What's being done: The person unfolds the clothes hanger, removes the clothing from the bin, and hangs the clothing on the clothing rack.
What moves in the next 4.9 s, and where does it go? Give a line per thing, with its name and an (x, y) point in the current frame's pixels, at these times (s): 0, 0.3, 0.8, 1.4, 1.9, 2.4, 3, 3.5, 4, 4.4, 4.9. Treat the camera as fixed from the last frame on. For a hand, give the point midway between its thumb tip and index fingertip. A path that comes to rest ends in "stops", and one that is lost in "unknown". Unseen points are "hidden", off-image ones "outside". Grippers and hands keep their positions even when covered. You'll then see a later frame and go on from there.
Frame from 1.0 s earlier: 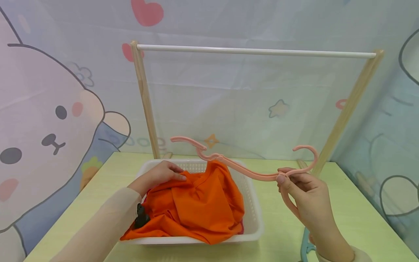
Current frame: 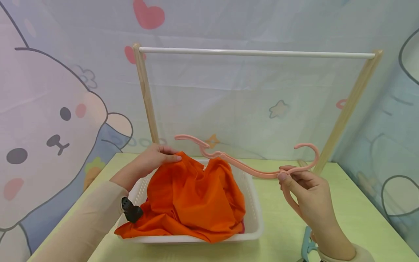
pink plastic folding hanger: (283, 172) (284, 172) (285, 170) (287, 169) (283, 173) (276, 177) (270, 179) (263, 180) (256, 180) (252, 179) (247, 178)
orange T-shirt: (193, 199) (192, 195) (190, 190) (189, 189) (191, 196) (192, 202) (194, 206) (195, 208) (199, 209) stops
left hand: (182, 156) (178, 144) (173, 129) (172, 130) (176, 145) (189, 161) (200, 173) (210, 177) (224, 181) (228, 180) (230, 181)
right hand: (274, 172) (275, 171) (275, 170) (277, 169) (272, 173) (267, 178) (261, 180) (255, 181) (247, 180) (244, 180) (240, 180)

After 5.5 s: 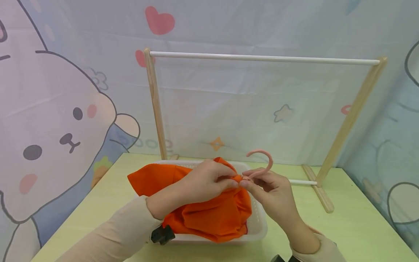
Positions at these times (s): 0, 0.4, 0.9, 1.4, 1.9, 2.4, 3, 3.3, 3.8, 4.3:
pink plastic folding hanger: (248, 178) (247, 176) (245, 173) (233, 138) (230, 127) (225, 132) (217, 141) (209, 144) (191, 139) (176, 132)
orange T-shirt: (206, 209) (206, 208) (206, 205) (200, 189) (198, 187) (202, 187) (200, 191) (198, 192) (193, 190) (193, 187)
left hand: (235, 183) (238, 180) (237, 177) (227, 144) (224, 134) (220, 138) (212, 148) (206, 151) (189, 147) (176, 139)
right hand: (240, 179) (238, 178) (236, 175) (239, 168) (228, 180) (242, 171) (251, 166) (248, 171) (251, 177) (260, 176)

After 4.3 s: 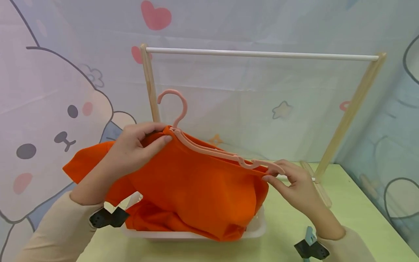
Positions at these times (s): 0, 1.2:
right hand: (259, 174) (269, 164)

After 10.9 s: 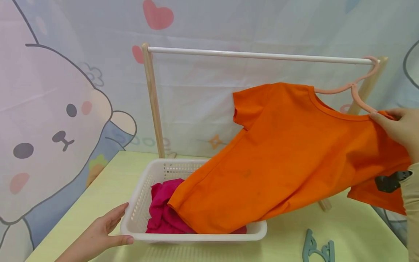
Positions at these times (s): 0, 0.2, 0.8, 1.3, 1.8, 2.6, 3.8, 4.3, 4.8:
pink plastic folding hanger: (354, 84) (346, 85) (339, 85) stops
right hand: (367, 115) (368, 115) (370, 110) (349, 98) (295, 124) (240, 186) (226, 206) (227, 204) (233, 187)

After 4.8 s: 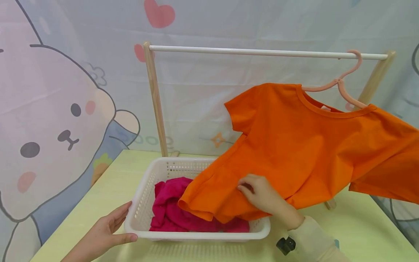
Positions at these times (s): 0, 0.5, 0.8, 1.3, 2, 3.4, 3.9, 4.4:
orange T-shirt: (295, 153) (307, 147) (316, 142) (320, 151) (322, 145) (325, 144) stops
right hand: (234, 184) (259, 157) (279, 144) (300, 132) (313, 136) (302, 159) (318, 165) (339, 189)

